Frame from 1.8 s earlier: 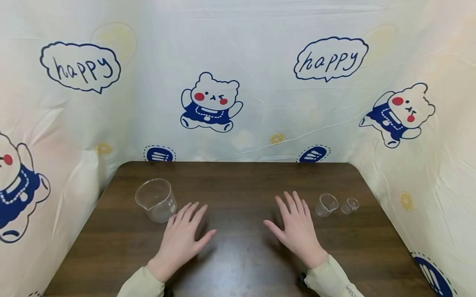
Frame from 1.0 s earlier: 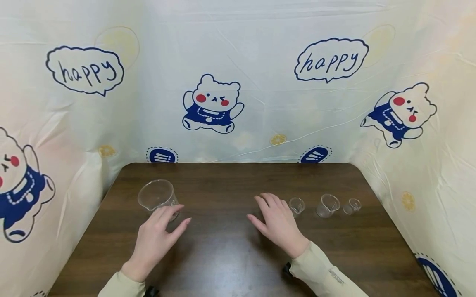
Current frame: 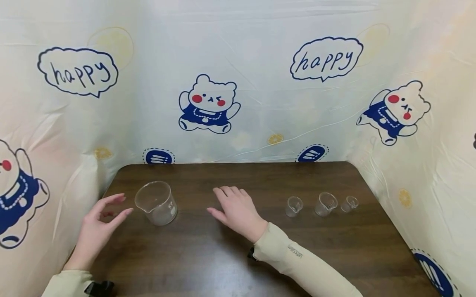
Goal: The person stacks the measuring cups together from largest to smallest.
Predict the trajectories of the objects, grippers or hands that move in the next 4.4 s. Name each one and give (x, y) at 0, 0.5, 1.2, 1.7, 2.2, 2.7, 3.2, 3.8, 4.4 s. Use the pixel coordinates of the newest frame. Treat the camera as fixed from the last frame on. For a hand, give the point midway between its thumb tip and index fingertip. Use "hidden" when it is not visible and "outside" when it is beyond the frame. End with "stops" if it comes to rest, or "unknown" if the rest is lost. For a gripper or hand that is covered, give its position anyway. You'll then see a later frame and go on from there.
large clear glass beaker: (156, 203) (156, 203) (156, 203) (157, 203) (157, 203) (157, 204) (162, 204) (174, 206) (188, 210)
left hand: (119, 203) (123, 206) (130, 204) (136, 204) (137, 202) (141, 202) (146, 202) (159, 205) (173, 207)
right hand: (204, 200) (189, 200) (165, 202) (159, 202) (157, 202) (156, 202) (161, 202) (175, 203) (189, 206)

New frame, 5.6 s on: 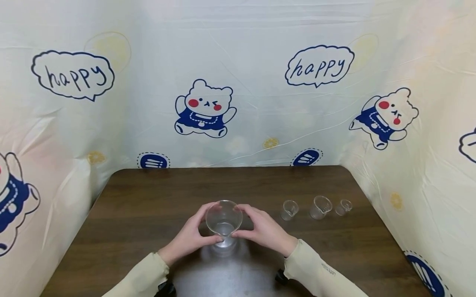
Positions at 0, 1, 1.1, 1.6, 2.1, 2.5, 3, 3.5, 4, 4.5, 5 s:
large clear glass beaker: (224, 224) (239, 228) stops
left hand: (215, 221) (231, 226) stops
right hand: (225, 222) (240, 228) (241, 228) (241, 227) (242, 228) (251, 227) (276, 219) (303, 211) (315, 209) stops

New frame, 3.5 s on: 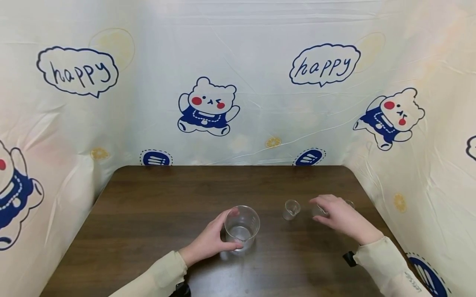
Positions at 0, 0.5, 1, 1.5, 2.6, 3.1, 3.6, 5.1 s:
medium clear glass beaker: (322, 207) (322, 207) (322, 207) (322, 208) (323, 211) (319, 211) (309, 212) (268, 207)
right hand: (305, 211) (318, 209) (319, 208) (317, 208) (319, 211) (313, 211) (303, 211) (261, 205)

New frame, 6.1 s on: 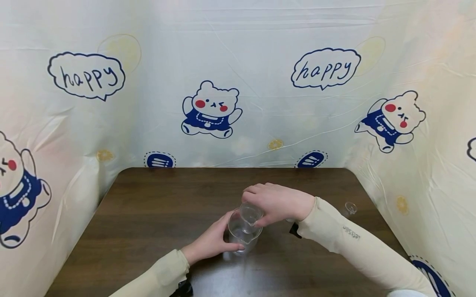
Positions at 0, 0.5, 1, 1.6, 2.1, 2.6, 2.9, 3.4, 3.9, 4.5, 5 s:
medium clear glass beaker: (251, 216) (248, 221) (245, 225) (243, 228) (243, 230) stops
right hand: (244, 217) (241, 222) (238, 226) (236, 229) (235, 229) (235, 229) (235, 228) (236, 228) (236, 225) (250, 217) (264, 210)

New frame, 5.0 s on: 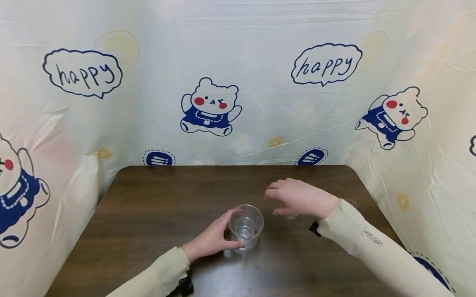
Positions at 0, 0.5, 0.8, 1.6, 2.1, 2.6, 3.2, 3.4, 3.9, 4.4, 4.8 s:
small clear glass beaker: (292, 214) (292, 214) (292, 214) (293, 209) (291, 209) (295, 211) (294, 213) (292, 213) (289, 211) (282, 208) (279, 208)
right hand: (264, 208) (276, 207) (284, 207) (288, 208) (287, 208) (289, 208) (289, 211) (288, 211) (285, 210) (279, 208) (273, 207)

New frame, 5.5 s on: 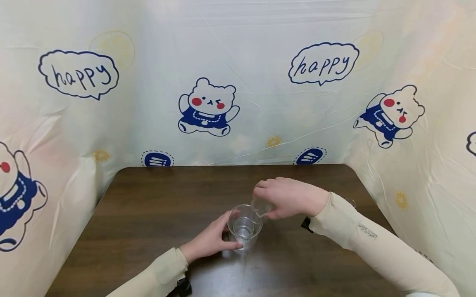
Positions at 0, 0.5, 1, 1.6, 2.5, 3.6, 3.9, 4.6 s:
small clear glass beaker: (260, 208) (251, 215) (245, 220) (244, 225) (243, 227) stops
right hand: (255, 210) (245, 214) (239, 220) (235, 225) (235, 225) (241, 218) (247, 214) (266, 209)

